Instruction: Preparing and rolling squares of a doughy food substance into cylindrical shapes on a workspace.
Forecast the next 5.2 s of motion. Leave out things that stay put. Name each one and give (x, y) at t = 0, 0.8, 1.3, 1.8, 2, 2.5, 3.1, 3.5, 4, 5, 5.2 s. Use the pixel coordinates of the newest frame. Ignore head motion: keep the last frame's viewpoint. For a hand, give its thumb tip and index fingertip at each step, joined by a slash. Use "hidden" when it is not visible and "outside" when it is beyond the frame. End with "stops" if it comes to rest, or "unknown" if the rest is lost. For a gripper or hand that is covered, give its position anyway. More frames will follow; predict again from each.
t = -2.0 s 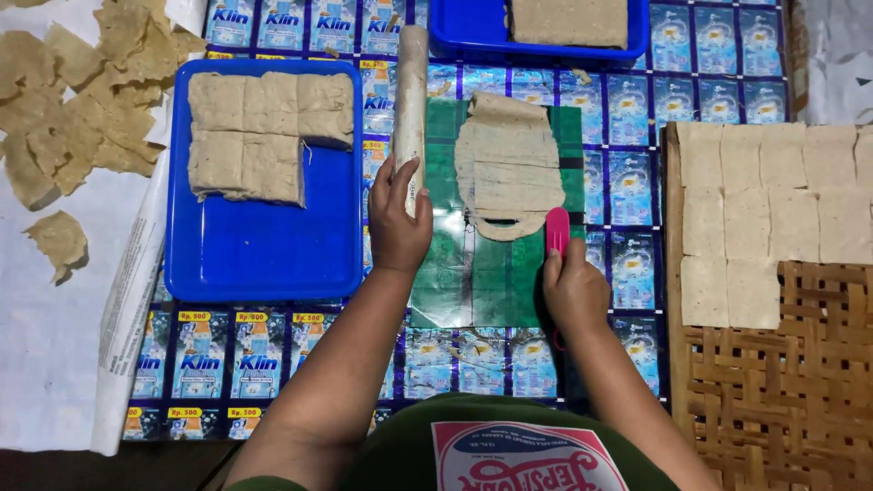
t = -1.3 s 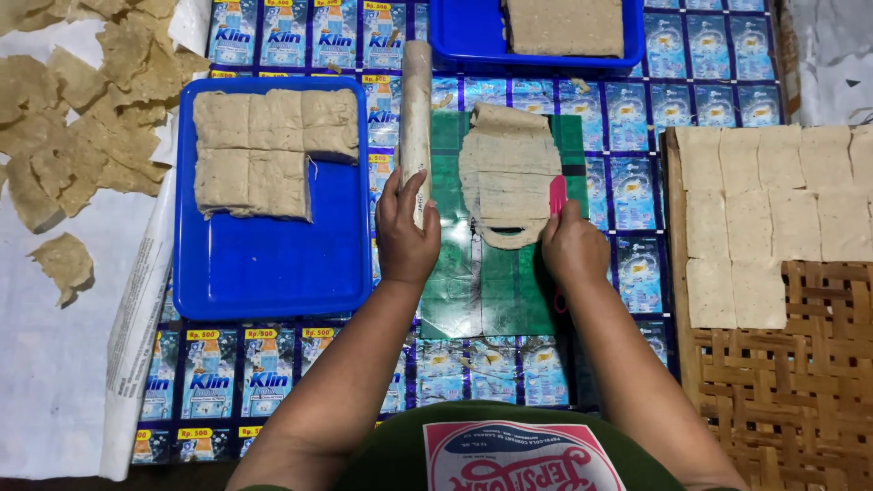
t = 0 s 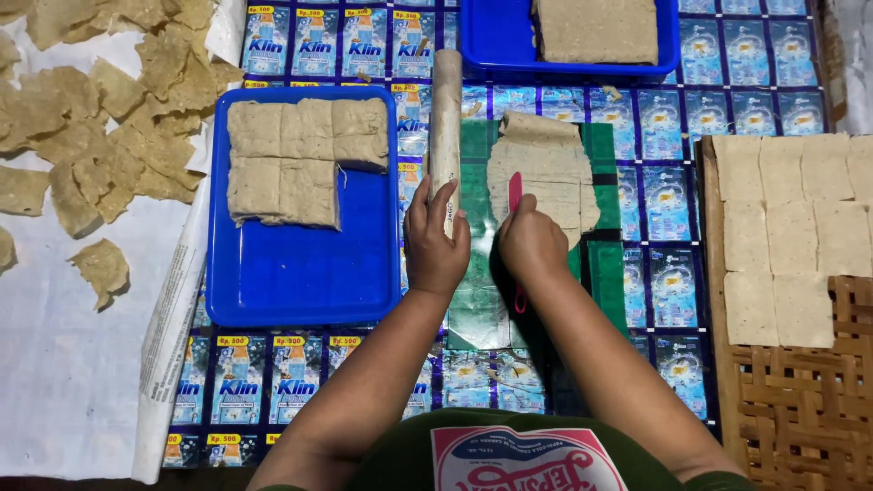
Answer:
pink plastic spatula: (516, 202) (618, 237) (622, 188) (598, 260) (601, 260) (575, 260) (509, 281) (604, 190) (570, 243) (554, 224) (536, 224)
right hand: (513, 217)/(523, 218) (633, 253)/(614, 232) (636, 193)/(637, 191) (600, 270)/(602, 281) (607, 273)/(608, 282) (577, 272)/(578, 278) (527, 303)/(523, 293) (609, 214)/(615, 208) (581, 259)/(583, 259) (584, 233)/(571, 222) (562, 234)/(550, 224)

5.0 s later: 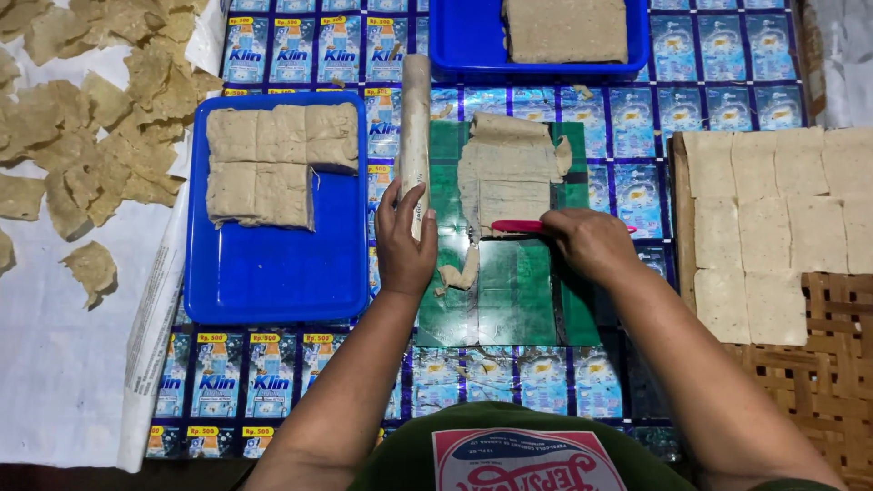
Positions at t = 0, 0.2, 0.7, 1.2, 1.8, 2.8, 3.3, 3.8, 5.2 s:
pink plastic spatula: (532, 226) (514, 227) (522, 283) (578, 215) (576, 201) (606, 206) (606, 206) (606, 206) (515, 299)
thin cut dough square: (514, 205) (514, 205) (514, 205) (527, 195) (463, 166) (855, 246) (856, 280) (864, 293) (838, 303)
left hand: (430, 212)/(426, 186) (431, 212)/(427, 187) (426, 220)/(435, 203) (557, 240)/(526, 193) (471, 168)/(459, 160) (648, 315)/(653, 296) (652, 321)/(662, 310) (648, 320)/(658, 309) (474, 286)/(462, 250)
right hand: (559, 235)/(547, 224) (538, 236)/(527, 227) (549, 309)/(526, 279) (595, 226)/(581, 224) (551, 217)/(546, 200) outside outside outside (538, 305)/(516, 292)

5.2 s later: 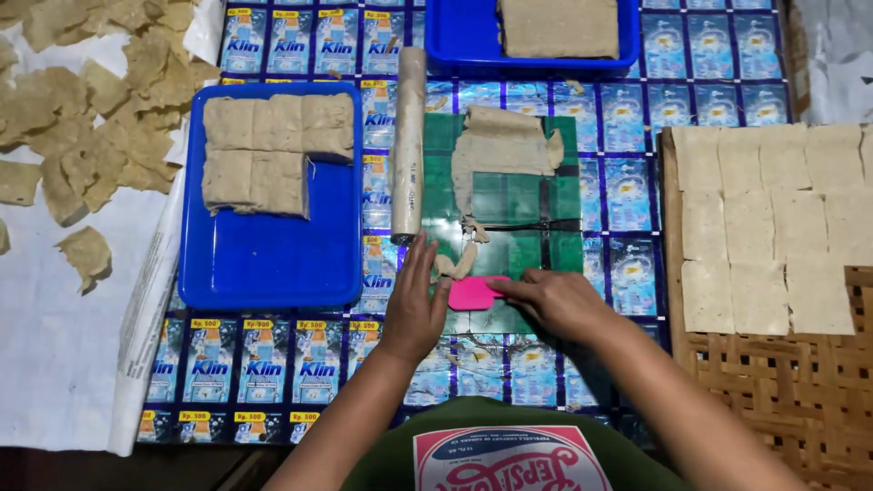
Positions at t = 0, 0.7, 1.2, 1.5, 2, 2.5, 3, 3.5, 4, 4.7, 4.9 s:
pink plastic spatula: (491, 292) (473, 217) (581, 191) (553, 167) (583, 174) (545, 110) (521, 119) (537, 145) (493, 179) (467, 186) (513, 198)
left hand: (449, 278)/(438, 241) (459, 283)/(438, 240) (451, 278)/(449, 244) (476, 240)/(477, 201) (456, 165)/(458, 125) (482, 110)/(489, 98) (469, 131)/(484, 110) (499, 143)/(497, 103) (468, 174)/(459, 131) (449, 187)/(447, 159) (455, 176)/(451, 145)
right hand: (513, 299)/(493, 285) (493, 235)/(483, 224) (577, 226)/(581, 203) (552, 208)/(553, 184) (594, 199)/(589, 184) (568, 126)/(558, 117) (548, 158)/(531, 117) (554, 184)/(536, 147) (494, 205)/(503, 202) (474, 206)/(477, 202) (522, 213)/(510, 210)

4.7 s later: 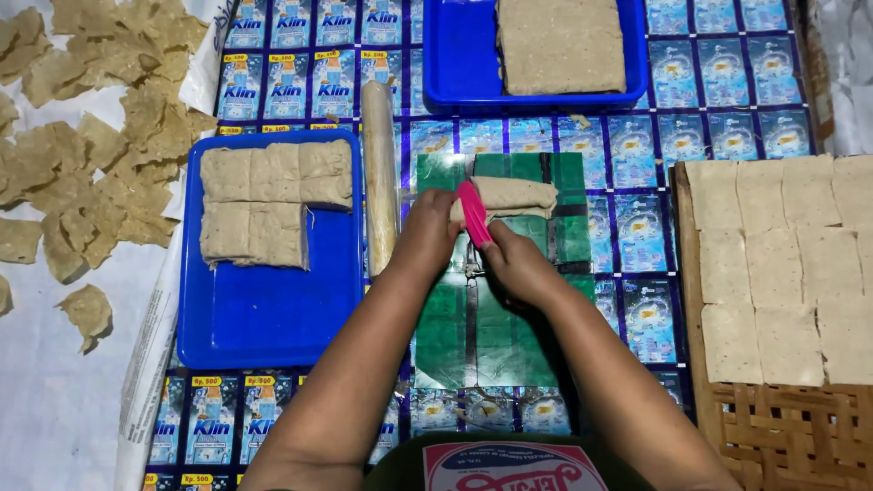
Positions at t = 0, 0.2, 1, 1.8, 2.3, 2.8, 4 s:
pink plastic spatula: (477, 228) (524, 239) (543, 212) (620, 227) stops
pale pipe rolling pin: (381, 177) (381, 177) (381, 177) (410, 172) (504, 247) (514, 178) (507, 214)
left hand: (460, 229)/(457, 202) (465, 220)/(460, 190) (470, 191)/(472, 158) (414, 222)/(378, 170) (457, 288)/(471, 232) (483, 156)/(465, 157) (466, 195)/(456, 159)
right hand: (486, 248)/(488, 243) (534, 254)/(522, 250) (556, 258)/(537, 208) (608, 267)/(617, 234) (535, 254)/(539, 198) (552, 141)/(569, 159) (545, 186)/(562, 148)

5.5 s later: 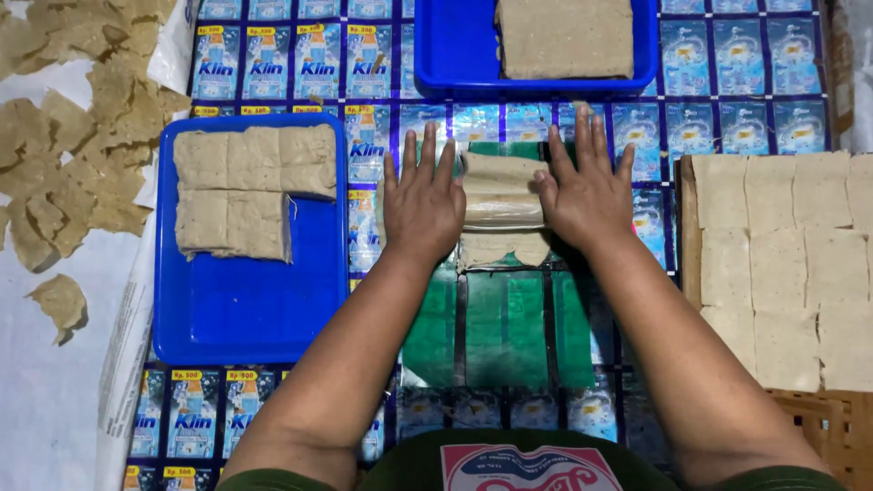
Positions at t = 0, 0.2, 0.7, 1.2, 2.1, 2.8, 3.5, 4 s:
pale pipe rolling pin: (503, 210) (499, 229) (492, 242) (499, 193) (490, 257) (493, 193) (486, 243) (498, 285)
left hand: (456, 182)/(451, 143) (457, 220)/(449, 188) (456, 245)/(444, 211) (444, 131)/(419, 92) (443, 271)/(436, 235) (441, 142)/(419, 103) (455, 253)/(448, 213) (461, 304)/(463, 266)
right hand: (537, 175)/(553, 130) (540, 211)/(557, 173) (534, 234)/(555, 190) (531, 118)/(553, 76) (531, 260)/(551, 214) (524, 121)/(545, 79) (525, 236)/(542, 191) (593, 273)/(585, 260)

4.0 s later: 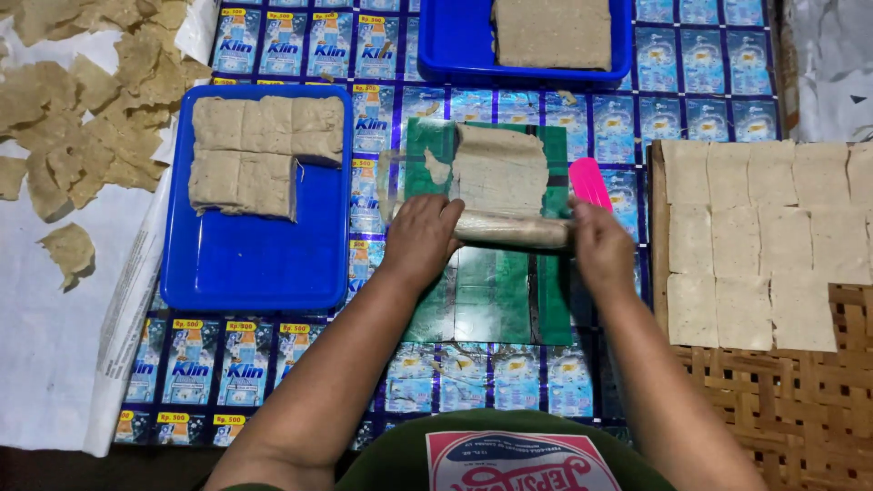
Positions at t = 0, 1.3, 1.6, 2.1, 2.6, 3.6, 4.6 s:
pink plastic spatula: (597, 199) (571, 175) (560, 176) (535, 177) (507, 177) (542, 246) (526, 207)
pale pipe rolling pin: (491, 226) (400, 195) stops
left hand: (456, 247)/(459, 206) (425, 266)/(416, 224) stops
right hand: (578, 211)/(570, 204) (579, 177)/(583, 178) (574, 177)/(574, 177) (545, 185)/(549, 176) (520, 186)/(520, 178) (536, 254)/(551, 259) (522, 215)/(536, 216)

